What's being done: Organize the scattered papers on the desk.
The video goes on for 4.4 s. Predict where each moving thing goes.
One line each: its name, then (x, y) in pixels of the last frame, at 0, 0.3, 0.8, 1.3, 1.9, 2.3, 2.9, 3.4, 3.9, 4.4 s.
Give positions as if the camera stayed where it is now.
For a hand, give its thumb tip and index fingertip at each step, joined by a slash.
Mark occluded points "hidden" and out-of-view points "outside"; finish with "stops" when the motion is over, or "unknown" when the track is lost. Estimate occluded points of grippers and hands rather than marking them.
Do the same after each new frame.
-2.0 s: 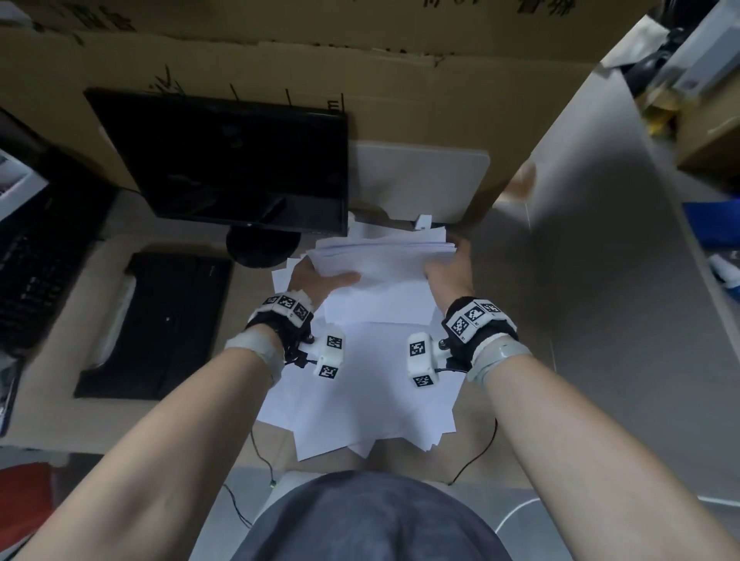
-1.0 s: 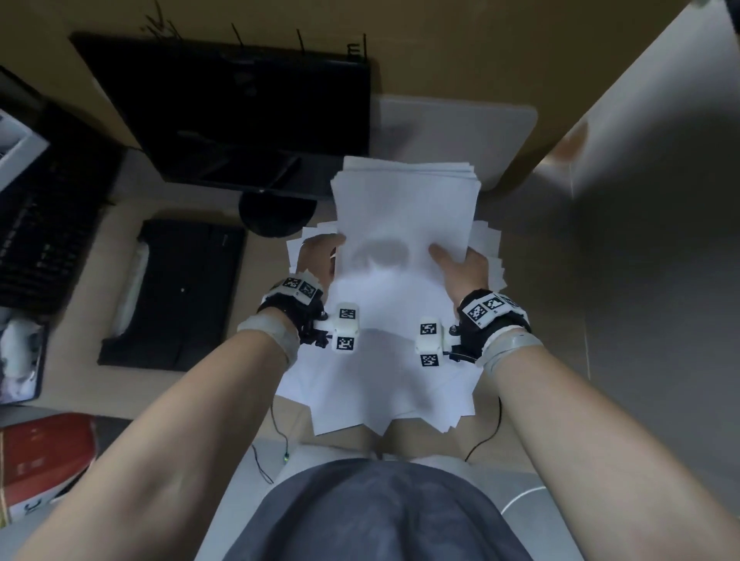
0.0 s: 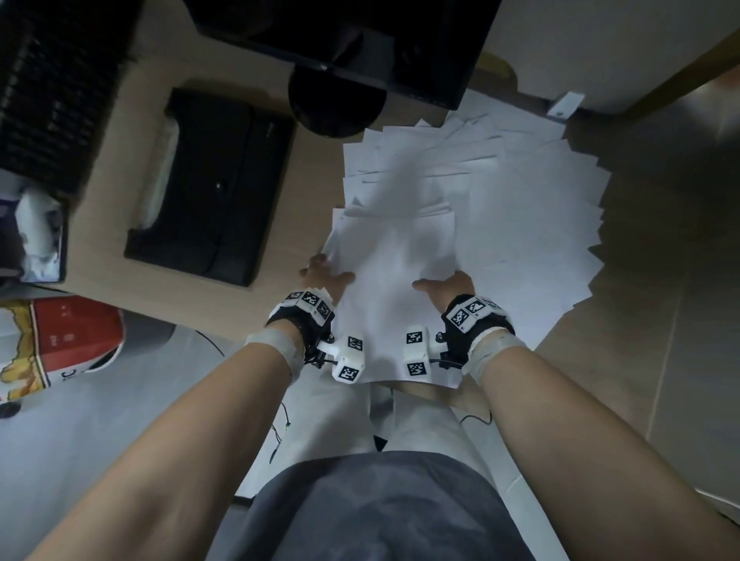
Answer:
stack of white paper sheets: (390, 294) (386, 283) (423, 253) (403, 275) (436, 242) (417, 240) (464, 246) (435, 265) (465, 250) (456, 232)
left hand: (351, 278)/(325, 261) (355, 263)/(336, 262) (391, 243)/(356, 241) (361, 262)/(350, 281) (369, 277)/(375, 276) (371, 262)/(366, 270) (367, 272)/(373, 276) (393, 265)/(389, 269) (394, 240)/(378, 213) (411, 210)/(386, 201)
right hand: (416, 281)/(457, 277) (419, 275)/(433, 269) (446, 250)/(491, 244) (437, 267)/(454, 262) (476, 262)/(483, 268) (431, 275)/(432, 288) (513, 273)/(522, 266) (457, 277)/(498, 275) (516, 280)/(526, 287) (463, 269)/(482, 289)

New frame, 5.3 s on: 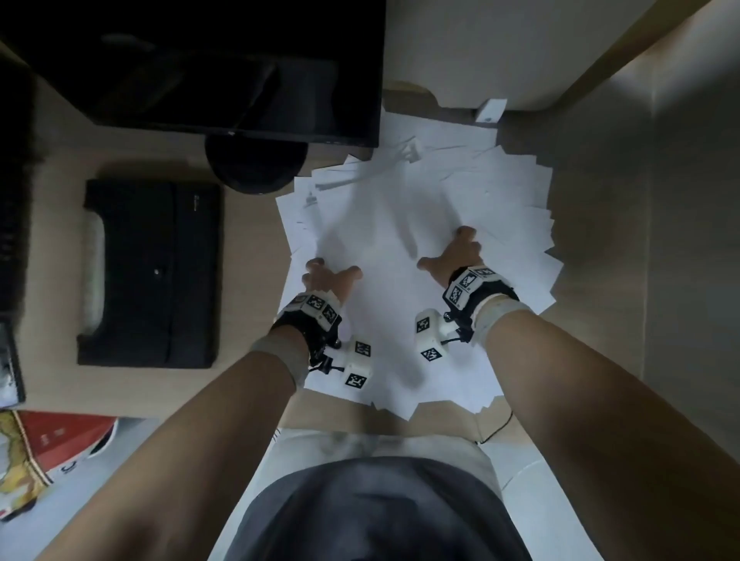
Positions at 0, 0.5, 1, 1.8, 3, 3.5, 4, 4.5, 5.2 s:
stack of white paper sheets: (379, 249) (397, 265) (409, 276) (449, 313) (483, 324) (494, 318) (496, 241) (459, 214) (461, 200)
left hand: (363, 270)/(325, 265) (378, 288)/(366, 303) (393, 289)/(372, 297) (423, 304)/(405, 310) (476, 304)/(421, 286) (459, 301)/(444, 285) (442, 263)/(439, 228) (399, 238)/(365, 200) (391, 191)/(379, 173)
right hand: (417, 262)/(459, 236) (449, 263)/(458, 246) (454, 286)/(478, 263) (490, 303)/(515, 288) (513, 332)/(547, 314) (538, 323)/(566, 301) (549, 271)/(553, 260) (523, 244)/(544, 217) (517, 212)/(519, 202)

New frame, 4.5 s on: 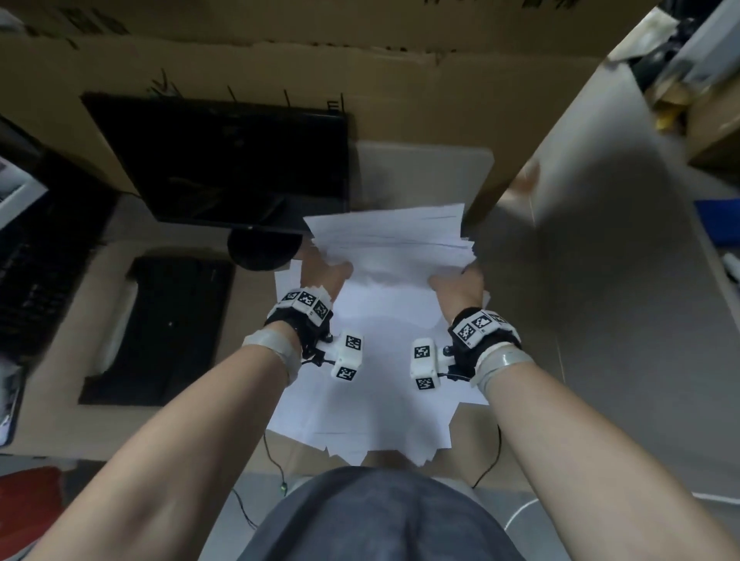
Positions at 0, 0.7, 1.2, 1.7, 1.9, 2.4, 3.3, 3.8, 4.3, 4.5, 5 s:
stack of white paper sheets: (391, 261) (394, 257) (388, 249) (378, 289) (381, 285) (383, 271) (383, 271) (393, 274) (376, 327) (365, 347) (382, 299)
left hand: (351, 270)/(333, 255) (350, 250)/(343, 241) (349, 241)/(343, 221) (343, 231)/(302, 238) (356, 224)/(326, 231) (331, 206)/(328, 229) (341, 291)/(333, 274) (361, 289)/(355, 278) (359, 330)/(344, 336) (343, 354)/(333, 358) (357, 302)/(349, 299)
right hand: (432, 280)/(445, 266) (429, 263)/(432, 260) (428, 265)/(431, 250) (414, 291)/(429, 271) (412, 285)/(433, 264) (404, 282)/(433, 259) (404, 296)/(423, 284) (416, 300)/(421, 299) (405, 344)/(406, 341) (389, 357)/(393, 356) (400, 323)/(410, 325)

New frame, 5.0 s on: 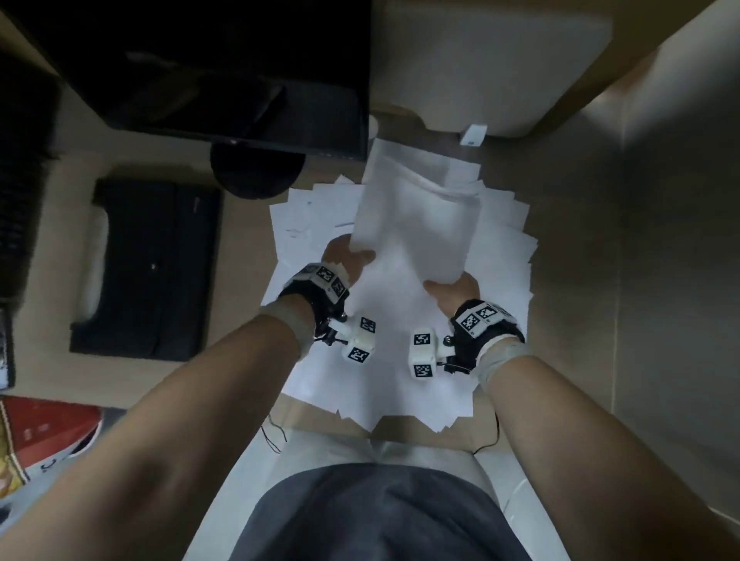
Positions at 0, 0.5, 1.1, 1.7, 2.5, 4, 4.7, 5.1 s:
stack of white paper sheets: (407, 249) (447, 267) (424, 267) (400, 284) (416, 261) (391, 245) (411, 279) (407, 299)
left hand: (375, 254)/(365, 247) (427, 251)/(405, 234) (389, 256)/(373, 246) (365, 292)/(355, 288) (398, 289)/(379, 287) (392, 289)/(386, 306) (367, 288)/(362, 293) (361, 314)/(353, 316)
right hand: (427, 281)/(440, 280) (453, 294)/(470, 318) (440, 283)/(453, 293) (428, 302)/(441, 300) (459, 261)/(472, 251) (419, 230)/(460, 215) (475, 278)/(477, 288) (479, 311)/(473, 323)

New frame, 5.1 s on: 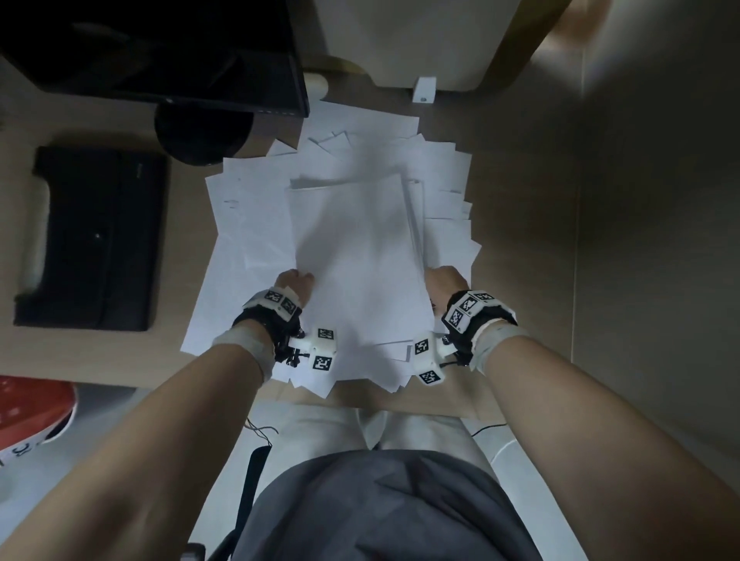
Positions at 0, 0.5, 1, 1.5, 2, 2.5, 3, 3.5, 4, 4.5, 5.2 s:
stack of white paper sheets: (358, 261) (330, 264) (326, 257) (451, 249) (450, 261) (371, 252) (306, 274) (285, 234) (302, 231) (284, 257) (271, 229)
left hand: (311, 278)/(306, 282) (302, 269)/(288, 271) (292, 257)/(267, 269) (352, 257)/(345, 217) (380, 265)/(364, 228) (294, 259)/(297, 268) (283, 296)/(277, 296) (284, 279)/(280, 277) (296, 270)/(295, 273) (276, 278)/(261, 303) (289, 265)/(289, 267)
right hand: (431, 271)/(428, 285) (367, 274)/(397, 274) (368, 276)/(377, 272) (497, 275)/(523, 263) (491, 286)/(511, 279) (405, 262)/(443, 257) (333, 280)/(377, 265) (328, 239)/(348, 226) (335, 218)/(371, 191) (331, 260)/(331, 239) (311, 196)/(336, 154)

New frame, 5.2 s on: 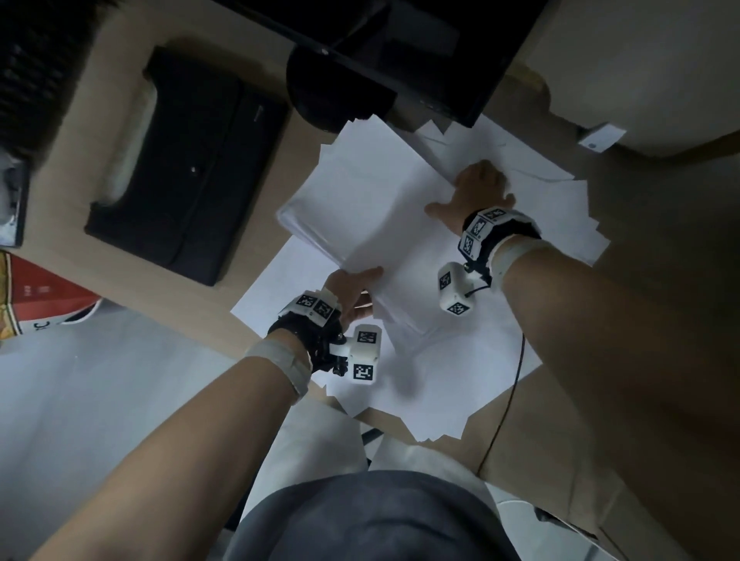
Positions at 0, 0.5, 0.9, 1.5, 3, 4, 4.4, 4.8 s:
stack of white paper sheets: (376, 229) (355, 244) (354, 255) (363, 246) (361, 247) (353, 244) (337, 249) (327, 299)
small bunch of white paper sheets: hidden (426, 216) (437, 232) (450, 236) (448, 248) (456, 217) (355, 151) (298, 139)
left hand: (384, 278)/(381, 277) (326, 277)/(324, 279) (327, 281)/(318, 277) (318, 288)/(303, 272) (326, 255)/(302, 259) (306, 265)/(294, 256) (314, 249)/(303, 247) (275, 217)/(294, 233)
right hand: (431, 209)/(472, 171) (417, 231)/(458, 211) (436, 249)/(454, 246) (455, 259)/(461, 259) (447, 272)/(477, 279) (471, 202)/(471, 229) (356, 153)/(384, 187) (354, 90)/(380, 100)

